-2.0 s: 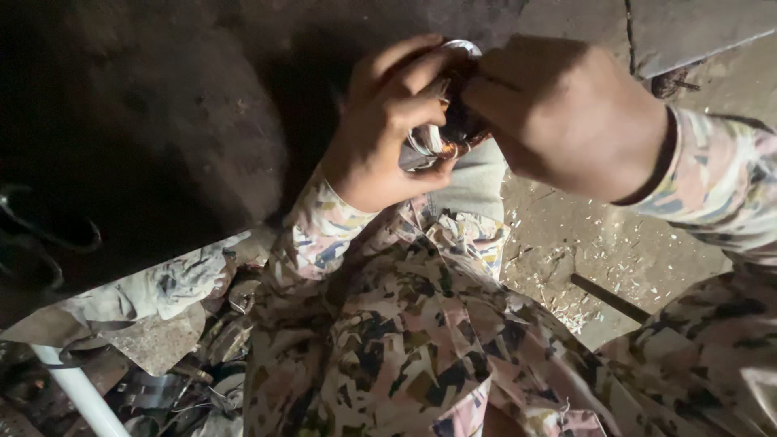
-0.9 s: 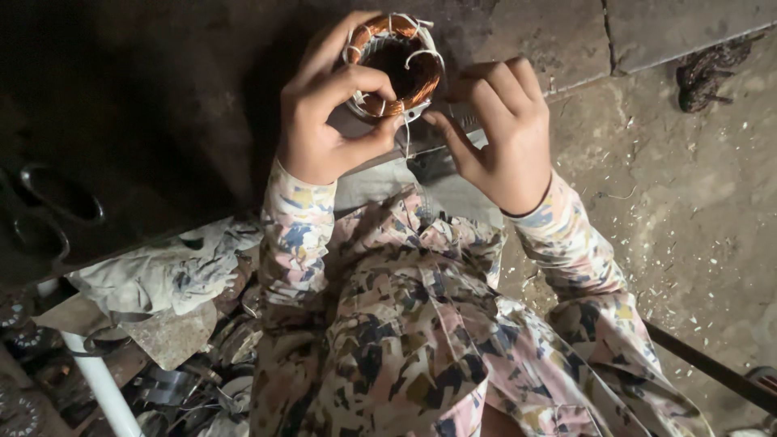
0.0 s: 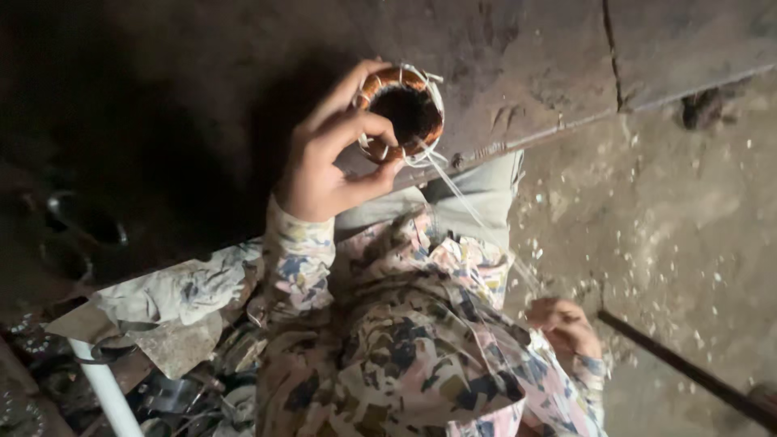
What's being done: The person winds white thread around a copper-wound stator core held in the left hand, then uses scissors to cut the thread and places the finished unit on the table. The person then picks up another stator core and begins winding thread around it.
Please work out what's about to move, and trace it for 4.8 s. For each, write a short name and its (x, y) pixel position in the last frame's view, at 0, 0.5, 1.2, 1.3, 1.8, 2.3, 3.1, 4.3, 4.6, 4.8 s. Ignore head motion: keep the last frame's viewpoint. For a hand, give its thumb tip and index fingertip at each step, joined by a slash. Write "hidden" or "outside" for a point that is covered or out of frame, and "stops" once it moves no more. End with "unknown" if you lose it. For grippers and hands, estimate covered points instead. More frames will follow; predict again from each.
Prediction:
copper-wound stator core: (399, 114) (408, 113) (404, 116) (408, 115) (405, 114) (397, 124) (428, 148) (446, 135) stops
white thread: (467, 206) (431, 162) (432, 179) (429, 192) (464, 183) (495, 175) (481, 203) (491, 190) hidden hidden
left hand: (395, 160)/(387, 134) (398, 159)/(398, 138) (398, 163)/(407, 145) (399, 162)/(410, 143) (411, 151)/(406, 136) (413, 160)/(405, 143) (437, 191)/(410, 157) (453, 189)/(460, 179) stops
right hand: (517, 306)/(514, 305) (437, 195)/(446, 168) (485, 162)/(456, 178) (473, 159)/(454, 166) (486, 137)/(479, 168) (564, 187)/(568, 188) (575, 214)/(583, 205) (499, 167)/(503, 168) (493, 169)/(490, 168) (495, 169)/(487, 167)

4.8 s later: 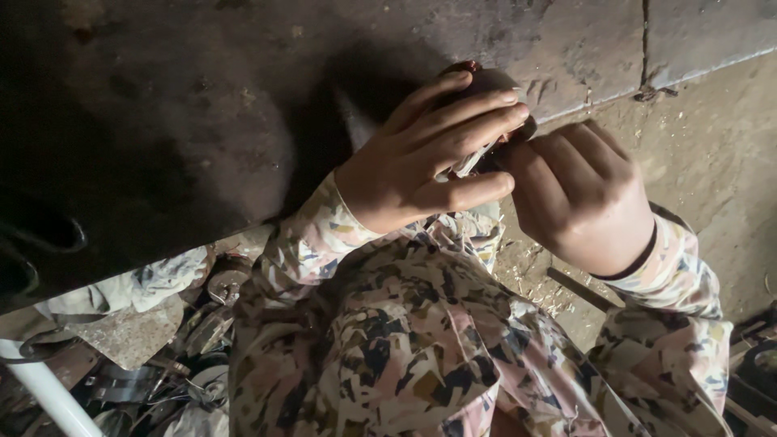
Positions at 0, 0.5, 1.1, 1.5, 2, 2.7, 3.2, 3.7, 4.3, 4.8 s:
copper-wound stator core: (484, 117) (488, 117) (459, 106) (458, 95) (454, 100) (451, 93) (441, 97) (446, 100) (440, 92) (444, 92)
white thread: hidden hidden (464, 128) (454, 124) (478, 113) (448, 147) (440, 164) (427, 146) (452, 159) (488, 209)
left hand: (478, 183)/(504, 180) (499, 174)/(514, 169) (452, 147)/(459, 82) (448, 144)/(439, 72) (450, 151)/(440, 73) (430, 145)/(438, 119) stops
right hand: (531, 161)/(524, 158) (528, 157)/(526, 165) (497, 142)/(502, 113) (449, 173)/(461, 161) (477, 154)/(488, 140) (515, 234)/(511, 229) (464, 243)/(463, 242) (505, 229)/(510, 219) (459, 191)/(459, 193) (531, 278)/(523, 279)

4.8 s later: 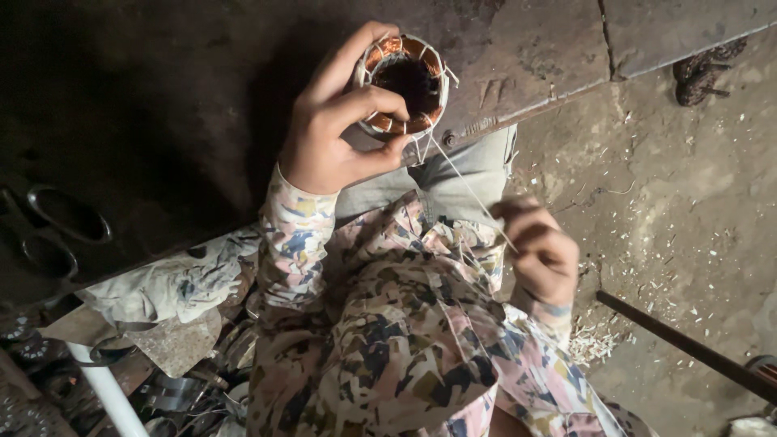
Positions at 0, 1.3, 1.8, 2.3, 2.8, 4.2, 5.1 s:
copper-wound stator core: (402, 85) (407, 89) (407, 90) (405, 87) (407, 81) (417, 101) (411, 121)
white thread: (471, 194) (446, 150) (482, 187) (438, 143) hidden (446, 159) (513, 197)
left hand: (399, 140)/(397, 114) (404, 145)/(398, 118) (404, 146)/(401, 118) (409, 133)/(425, 100) (405, 141)/(383, 121) (431, 144)/(425, 134) (408, 164)/(406, 148)
right hand: (519, 257)/(514, 260) (462, 170)/(469, 168) (533, 239)/(527, 247) (448, 175)/(459, 142) (479, 117)/(464, 139) (473, 181)/(493, 203) (633, 231)/(630, 236)

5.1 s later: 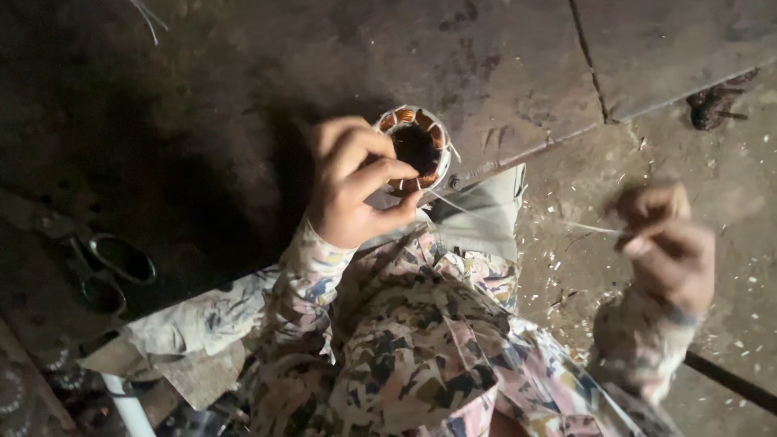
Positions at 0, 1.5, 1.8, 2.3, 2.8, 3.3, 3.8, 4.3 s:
copper-wound stator core: (410, 151) (427, 159) (424, 154) (427, 156) (427, 150) (427, 145) (396, 131) (392, 132)
white thread: (510, 216) (472, 199) (457, 203) hidden hidden hidden (414, 172) (444, 146)
left hand: (410, 188)/(406, 173) (417, 194)/(396, 188) (422, 195)/(410, 189) (433, 203)/(431, 177) (435, 198)/(438, 145) (435, 197)/(429, 174) (399, 177)/(384, 160) (396, 177)/(382, 158)
right hand: (623, 243)/(621, 247) (497, 178)/(500, 176) (491, 180)/(475, 179) (468, 185)/(456, 178) (482, 185)/(456, 188) (475, 185)/(468, 181) (414, 209)/(427, 188) (472, 162)/(476, 157)

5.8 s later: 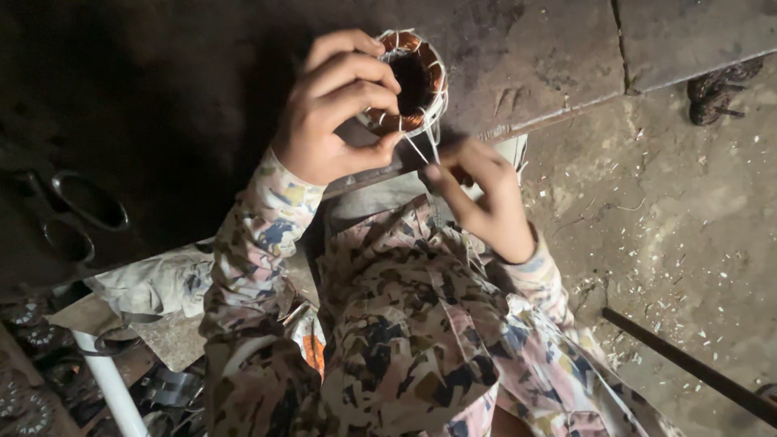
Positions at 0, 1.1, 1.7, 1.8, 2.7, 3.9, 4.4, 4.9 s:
copper-wound stator core: (401, 84) (403, 79) (405, 80) (406, 81) (405, 79) (408, 80) (414, 74) (407, 73)
white thread: (429, 147) (429, 158) (431, 162) (430, 164) (429, 156) (437, 145) (444, 140) (452, 135)
left hand: (395, 134)/(387, 108) (395, 129)/(388, 110) (395, 132)/(387, 110) (395, 129)/(388, 111) (396, 130)/(390, 106) (403, 134)/(422, 103) (421, 144)/(404, 103) (433, 134)/(420, 101)
right hand: (434, 175)/(439, 173) (433, 189)/(438, 177) (434, 185)/(440, 171) (429, 199)/(435, 188) (463, 147)/(463, 122) (461, 148)/(465, 135) (421, 175)/(412, 163) (552, 140)/(532, 155)

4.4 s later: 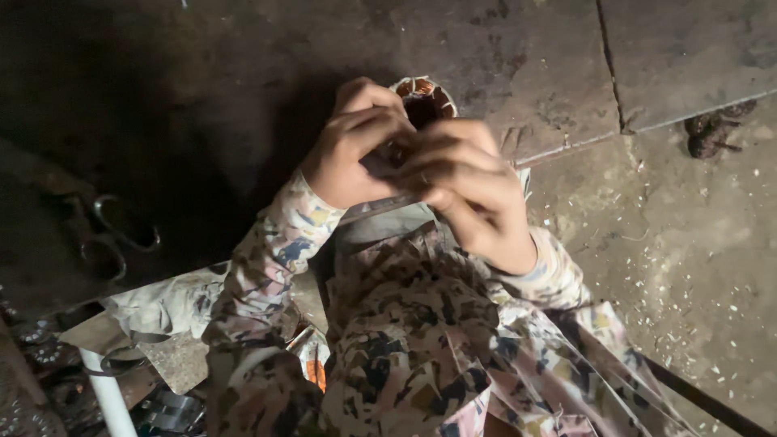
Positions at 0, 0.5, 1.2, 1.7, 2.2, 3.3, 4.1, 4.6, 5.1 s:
copper-wound stator core: (416, 115) (410, 115) (432, 128) (459, 135) (435, 137) (442, 152) (440, 139) (439, 142) (441, 156)
white thread: (444, 171) (450, 166) (446, 167) (468, 177) (503, 186) (478, 191) (467, 183) (464, 180) hidden
left hand: (423, 174)/(408, 139) (433, 166)/(421, 138) (439, 166)/(421, 164) (474, 174)/(463, 166) (434, 179)/(434, 160) (437, 196)/(435, 170) (439, 193)/(448, 161) (439, 194)/(448, 162) (446, 199)/(433, 151)
right hand: (421, 197)/(414, 188) (537, 170)/(521, 183) (462, 180)/(450, 197) (475, 191)/(485, 218) (606, 237)/(600, 243) (522, 187)/(522, 181) (487, 162)/(473, 154) (488, 149)/(470, 153) (488, 146)/(472, 150)

